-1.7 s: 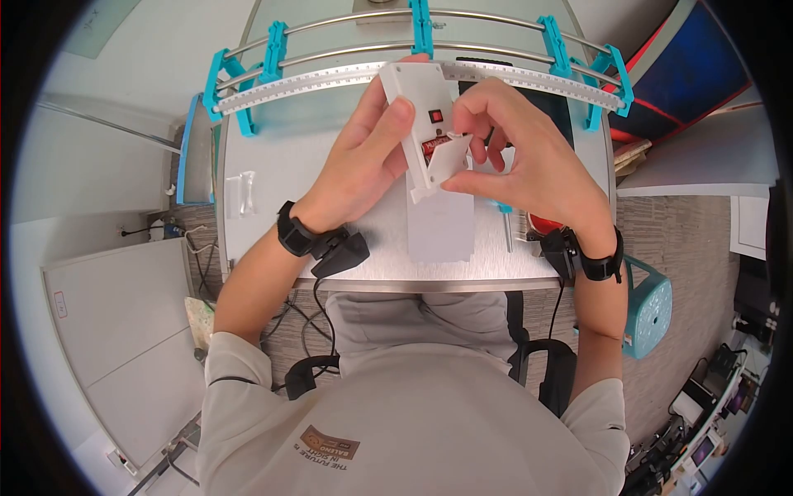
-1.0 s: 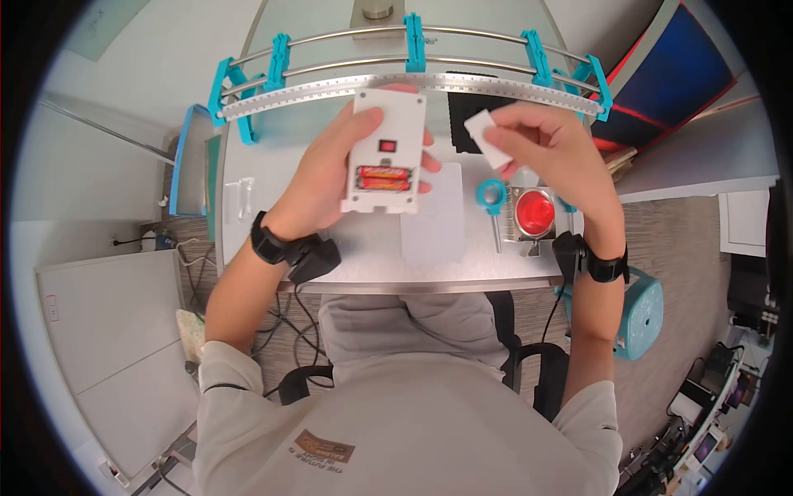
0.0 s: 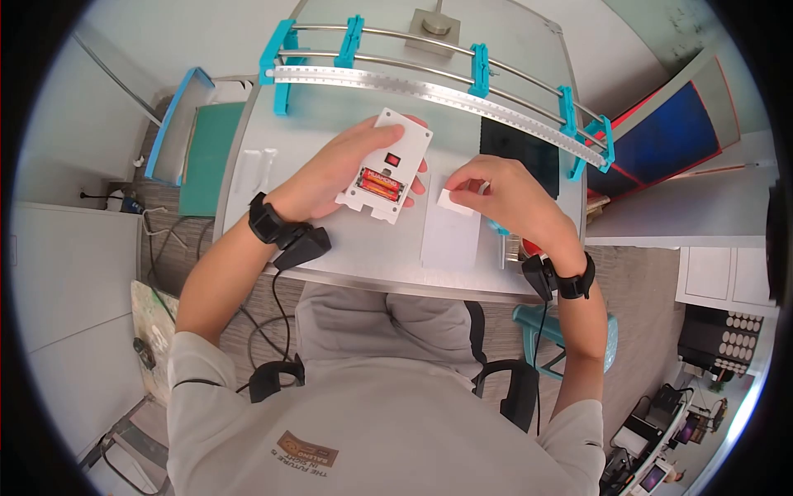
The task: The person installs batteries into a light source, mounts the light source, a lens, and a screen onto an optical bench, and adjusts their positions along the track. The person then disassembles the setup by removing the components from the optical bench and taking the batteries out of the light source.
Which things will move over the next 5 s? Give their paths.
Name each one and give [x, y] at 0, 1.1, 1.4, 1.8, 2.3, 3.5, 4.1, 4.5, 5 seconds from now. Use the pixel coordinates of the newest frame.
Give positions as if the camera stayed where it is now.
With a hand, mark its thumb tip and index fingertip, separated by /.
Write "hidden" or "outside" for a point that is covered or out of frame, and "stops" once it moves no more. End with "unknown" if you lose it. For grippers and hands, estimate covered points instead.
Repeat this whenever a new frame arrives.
white light source box with red switch: [388, 166] [393, 169] [388, 180] [380, 176] [378, 174] [383, 149] [391, 152] [393, 149] [395, 158]
red battery: [382, 181] [388, 183] [389, 191] [385, 188] [380, 185] [451, 213] hidden hidden hidden
red battery: [378, 190] [384, 192] [383, 199] [380, 195] [381, 192] [376, 171] [387, 175] [389, 176] [395, 185]
left hand: [399, 122]/[424, 131] [388, 114]/[427, 135] [390, 125]/[426, 152] [384, 118]/[418, 149] [381, 109]/[418, 146] [371, 95]/[415, 119] [372, 99]/[420, 116] [378, 99]/[421, 112] [384, 103]/[419, 117]
right hand: [458, 198]/[454, 191] [454, 192]/[445, 180] [410, 188]/[391, 181] [398, 191]/[380, 184] [391, 189]/[387, 178] [458, 218]/[457, 209] [448, 203]/[446, 189] [400, 196]/[396, 176] [406, 198]/[410, 188]

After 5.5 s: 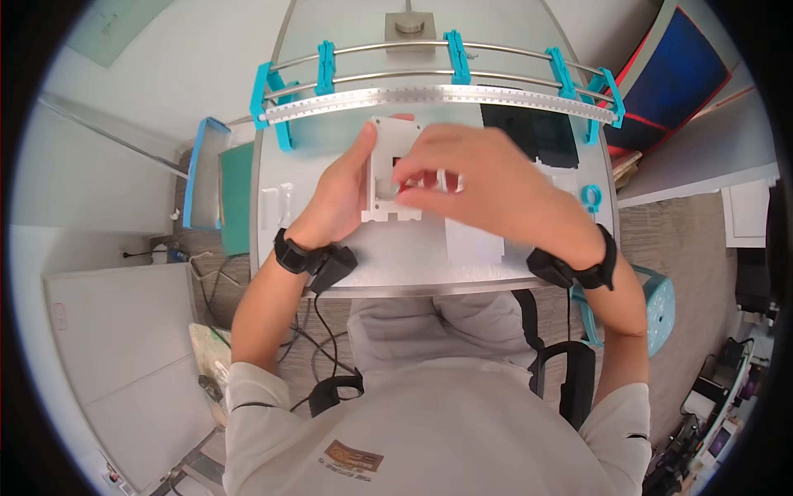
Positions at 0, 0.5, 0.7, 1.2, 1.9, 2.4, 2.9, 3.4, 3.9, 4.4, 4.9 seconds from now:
white light source box with red switch: [393, 169] [389, 167] [388, 166] [391, 168] [383, 203] [393, 203] [392, 211] stops
red battery: [409, 188] [466, 228] [468, 220] [472, 214] [474, 229] stops
left hand: [364, 117]/[407, 121] [364, 119]/[412, 123] [362, 118]/[410, 126] [369, 119]/[412, 125] [381, 181]/[373, 161] [396, 254]/[399, 166] [393, 244]/[379, 173] [247, 209]/[262, 250] [291, 214]/[287, 255] stops
right hand: [414, 197]/[404, 181] [479, 235]/[470, 223] [476, 228]/[468, 211] [485, 217]/[484, 201] [591, 220]/[591, 209] [599, 218]/[600, 210] [611, 210]/[615, 201] [636, 198]/[630, 226] [635, 203]/[629, 236] stops

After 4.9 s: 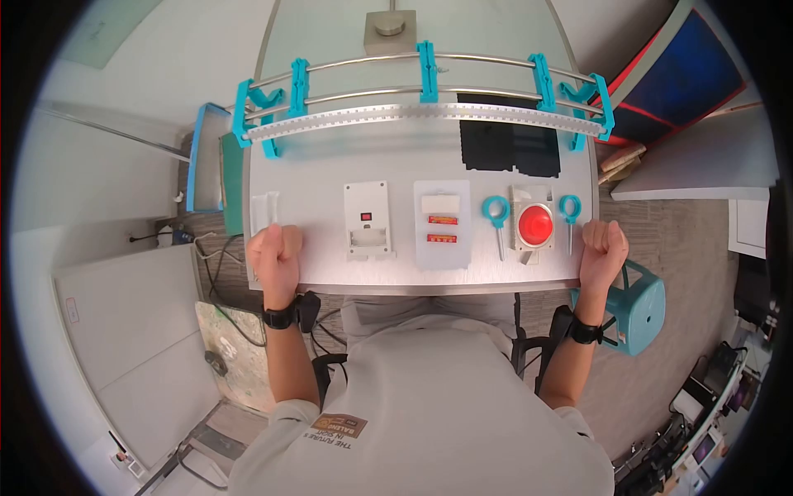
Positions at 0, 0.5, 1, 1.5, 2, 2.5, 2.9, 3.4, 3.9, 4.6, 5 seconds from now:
white light source box with red switch: [367, 219] [367, 219] [367, 219] [364, 208] [417, 282] [356, 279] [357, 272] [394, 264] [399, 269] [411, 281] [400, 284]
red battery: [442, 238] [442, 238] [442, 238] [442, 238] [442, 238] [439, 238] [443, 240] [408, 294] [412, 293] [412, 304] [402, 304]
left hand: [271, 225]/[273, 258] [275, 222]/[277, 255] [347, 243]/[330, 208] [366, 251]/[355, 174] [423, 327]/[381, 240] [339, 274]/[374, 255] [333, 275]/[366, 245] [372, 276]/[394, 242] [396, 292]/[400, 244] [410, 311]/[410, 255] [402, 308]/[401, 261]
right hand: [613, 221]/[606, 251] [612, 220]/[604, 249] [611, 216]/[602, 245] [611, 220]/[599, 239] [431, 304]/[433, 295] [448, 257]/[449, 249] [448, 249]/[449, 241] [422, 301]/[414, 293] [439, 296]/[440, 269] [428, 308]/[429, 279] [418, 309]/[421, 284]

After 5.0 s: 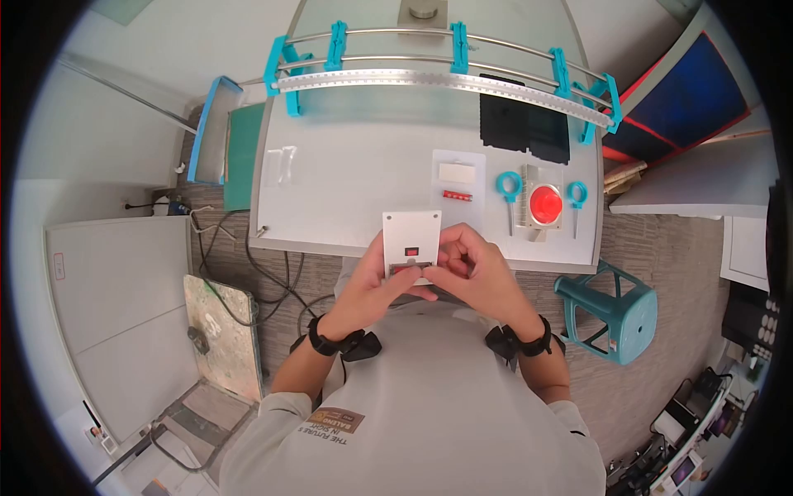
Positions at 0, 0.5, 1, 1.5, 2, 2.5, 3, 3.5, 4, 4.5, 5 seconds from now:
white light source box with red switch: [411, 248] [401, 241] [408, 238] [421, 238] [423, 244] [421, 247] [417, 247] [392, 240] [406, 236] [413, 238] [411, 241]
small white battery cover: [457, 172] [457, 172] [457, 172] [457, 172] [457, 172] [457, 172] [457, 172] [450, 169] [412, 252] [408, 265] [411, 269]
red battery: [457, 195] [453, 195] [462, 234] [443, 249] [425, 263] [426, 267] [422, 266] [399, 258] [395, 254] [402, 256] hidden
left hand: [413, 269]/[415, 223] [398, 263]/[405, 216] [403, 258]/[414, 217] [406, 254]/[416, 223] [408, 254]/[423, 218] [412, 266]/[420, 222] [409, 263]/[415, 219] [383, 249]/[395, 217] [364, 233]/[404, 216] [371, 236]/[414, 221] [397, 253]/[410, 220]
right hand: [429, 272]/[433, 247] [459, 205]/[457, 193] [456, 243]/[456, 224] [425, 269]/[418, 256] [459, 246]/[460, 201] [450, 248]/[447, 204] [454, 239]/[449, 206] [465, 183]/[464, 162] [435, 252]/[427, 238] [433, 266]/[416, 250] [429, 263]/[421, 254]

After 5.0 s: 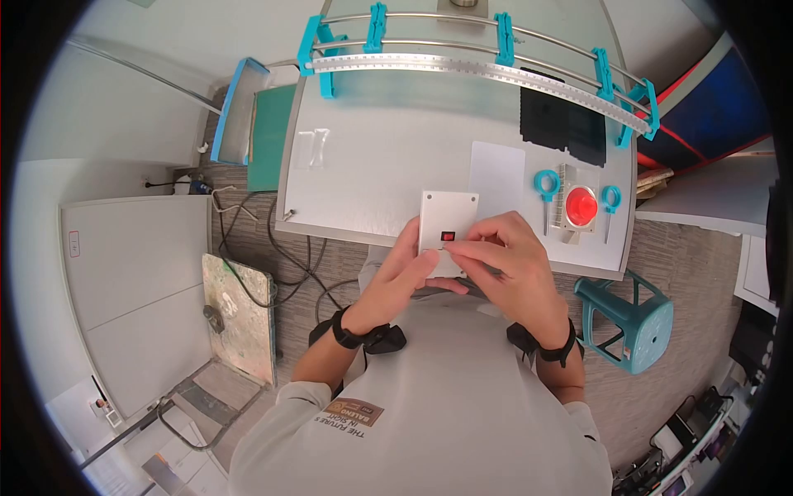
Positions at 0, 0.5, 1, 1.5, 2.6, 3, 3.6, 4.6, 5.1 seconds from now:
white light source box with red switch: [447, 234] [451, 239] [454, 240] [451, 241] [453, 243] [451, 243] [458, 254] [452, 259] [450, 260]
small white battery cover: [445, 263] [447, 266] [449, 267] [448, 267] [450, 269] [448, 267] [450, 278] [447, 284] [446, 286]
left hand: [433, 246]/[446, 212] [442, 260]/[449, 213] stops
right hand: [465, 258]/[458, 249] [475, 262]/[482, 219] [475, 265]/[478, 227] [474, 265]/[476, 227] [474, 266]/[477, 229] [475, 266]/[477, 228] [486, 253]/[481, 214] [480, 255]/[472, 219] unknown

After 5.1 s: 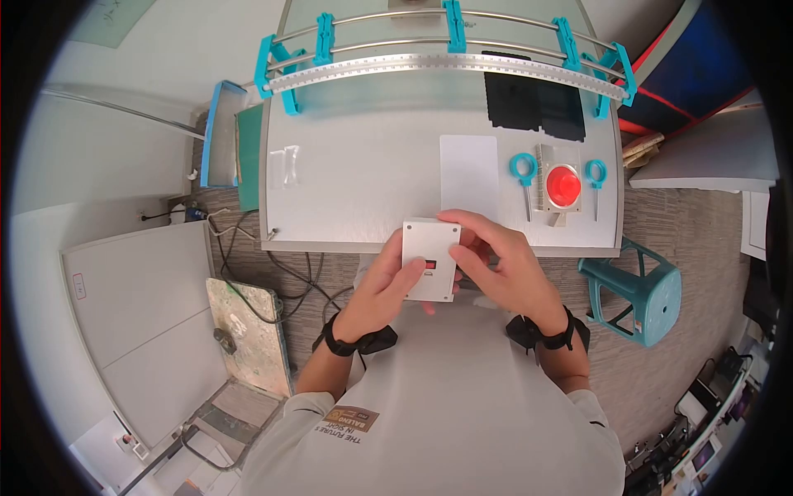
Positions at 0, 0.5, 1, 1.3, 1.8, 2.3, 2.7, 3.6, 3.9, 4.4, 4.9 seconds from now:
white light source box with red switch: [430, 260] [432, 263] [432, 266] [431, 267] [432, 265] [430, 257] [418, 253] [419, 200] [410, 170] stops
small white battery cover: [429, 286] [429, 288] [429, 289] [428, 289] [429, 287] [424, 284] [407, 277] [378, 207] [374, 197] hidden hidden
left hand: [418, 259]/[432, 230] [423, 261]/[435, 230] [424, 262]/[434, 232] [424, 262]/[434, 233] [423, 261]/[433, 233] [414, 252]/[434, 229] [392, 237]/[412, 215] [382, 232]/[384, 148] [377, 221]/[387, 138] [444, 227]/[464, 143] [440, 236]/[462, 139]

